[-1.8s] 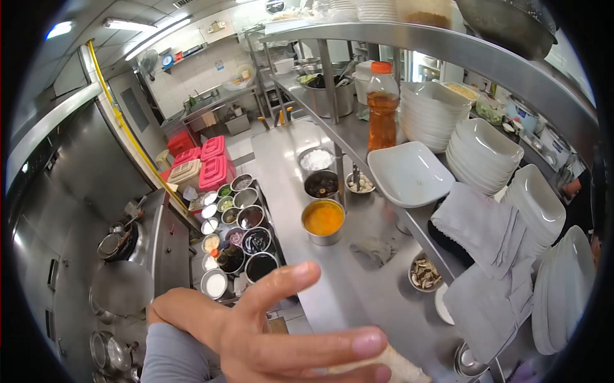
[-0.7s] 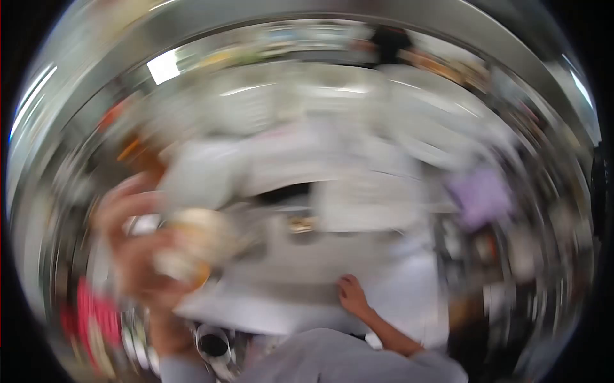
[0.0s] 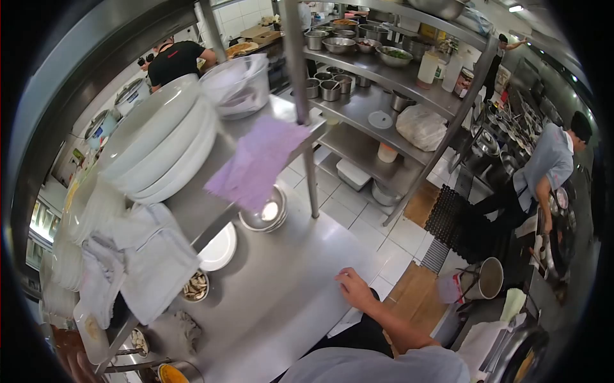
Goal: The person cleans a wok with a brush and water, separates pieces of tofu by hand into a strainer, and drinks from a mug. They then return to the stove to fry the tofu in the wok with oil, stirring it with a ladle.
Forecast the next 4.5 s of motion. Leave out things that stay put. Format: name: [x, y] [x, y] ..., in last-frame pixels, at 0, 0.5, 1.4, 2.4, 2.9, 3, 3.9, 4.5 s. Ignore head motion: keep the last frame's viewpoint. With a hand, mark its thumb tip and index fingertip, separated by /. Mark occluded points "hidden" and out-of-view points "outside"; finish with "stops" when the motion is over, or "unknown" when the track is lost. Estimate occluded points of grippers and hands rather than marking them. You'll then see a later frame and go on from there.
left hand: [86, 355]/[83, 352] [350, 264]/[338, 250] [355, 243]/[341, 232] [246, 82]/[241, 80] [220, 85]/[216, 85] [223, 87]/[218, 87] [250, 89]/[247, 89] [287, 62]/[286, 64]
right hand: [343, 285]/[338, 279] [429, 225]/[426, 220] [384, 200]/[379, 202] [272, 129]/[270, 132] [284, 111]/[282, 112] [286, 111]/[284, 112] [316, 81]/[317, 82] [338, 74]/[339, 75]

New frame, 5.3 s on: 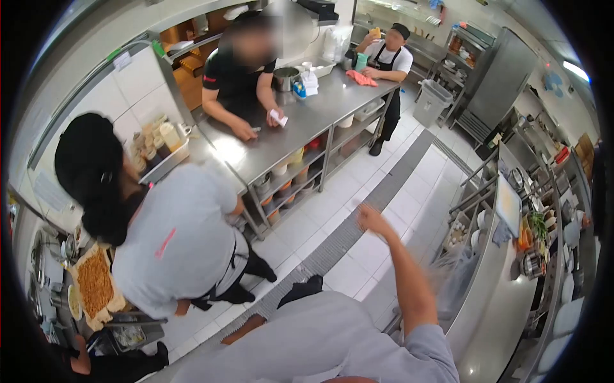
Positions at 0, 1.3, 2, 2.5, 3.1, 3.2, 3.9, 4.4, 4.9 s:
left hand: [266, 315]/[262, 314] [326, 344]/[320, 348] outside outside outside outside outside outside unknown
right hand: [358, 219]/[357, 205] [352, 213]/[352, 215] [281, 295]/[278, 295] outside [172, 382]/[171, 381] [176, 376]/[178, 373] outside unknown

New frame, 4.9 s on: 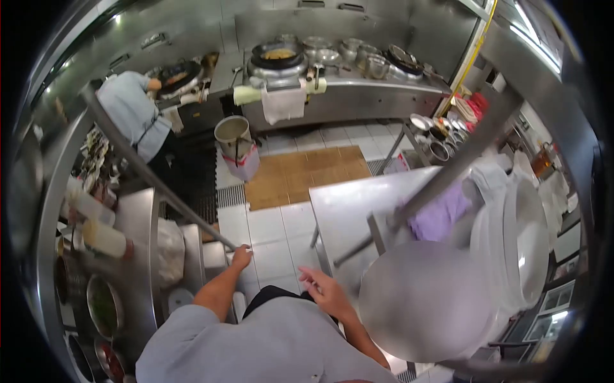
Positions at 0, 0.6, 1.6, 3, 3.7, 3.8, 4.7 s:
long steel ladle with wooden handle tip: [317, 75] [317, 75] [319, 67] [346, 41] [339, 61] [338, 63] [343, 76]
left hand: [252, 253]/[249, 248] [269, 181]/[271, 175] [265, 155]/[262, 159] [326, 58]/[326, 59] [318, 63]/[316, 60] [312, 66]/[310, 64] [280, 110]/[279, 115]
right hand: [307, 284]/[303, 268] [316, 171]/[318, 163] [318, 84]/[320, 87] [350, 44]/[348, 46] [343, 69]/[344, 64] [344, 72]/[343, 66] [293, 104]/[296, 112]

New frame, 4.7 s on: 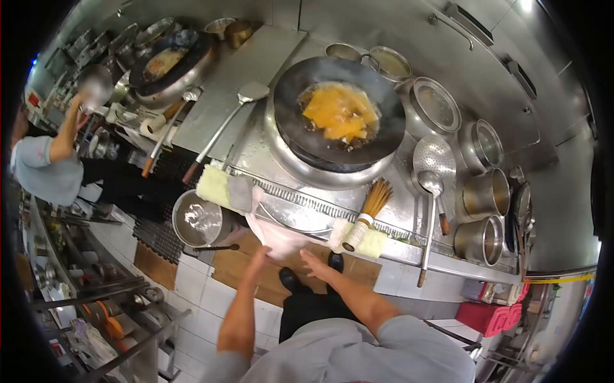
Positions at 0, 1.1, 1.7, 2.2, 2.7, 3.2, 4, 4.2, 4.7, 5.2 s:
pinkish-white towel: [278, 237] [317, 237] [317, 237] hidden hidden hidden hidden hidden hidden hidden
left hand: [272, 248]/[273, 243] [255, 305]/[255, 296] [311, 291]/[315, 289] [337, 332]/[342, 330] [354, 314]/[356, 310] [382, 339]/[382, 337] [353, 343]/[351, 344] [349, 347]/[349, 346] [329, 341]/[330, 341] [356, 320]/[359, 322]
right hand: [300, 252]/[304, 252] [365, 320]/[367, 317] [252, 349]/[254, 346] outside/[345, 376] outside outside [250, 345]/[248, 345] [241, 333]/[241, 334] [262, 353]/[263, 353] outside

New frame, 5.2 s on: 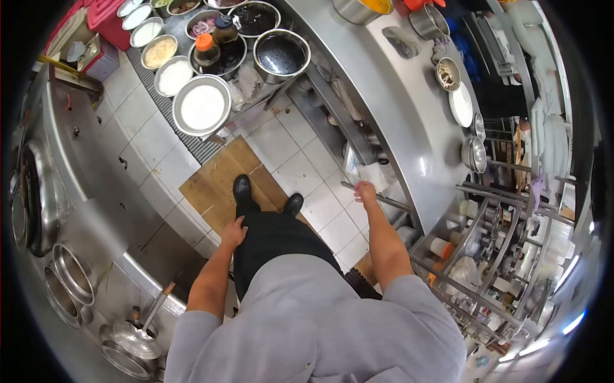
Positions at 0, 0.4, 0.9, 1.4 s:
left hand: [246, 229]/[242, 217] [248, 232]/[241, 220] [261, 221]/[256, 207] [346, 216]/[357, 198]
right hand: [357, 183]/[355, 183] [380, 166]/[381, 165] [374, 169]/[375, 167] [376, 221]/[370, 224]

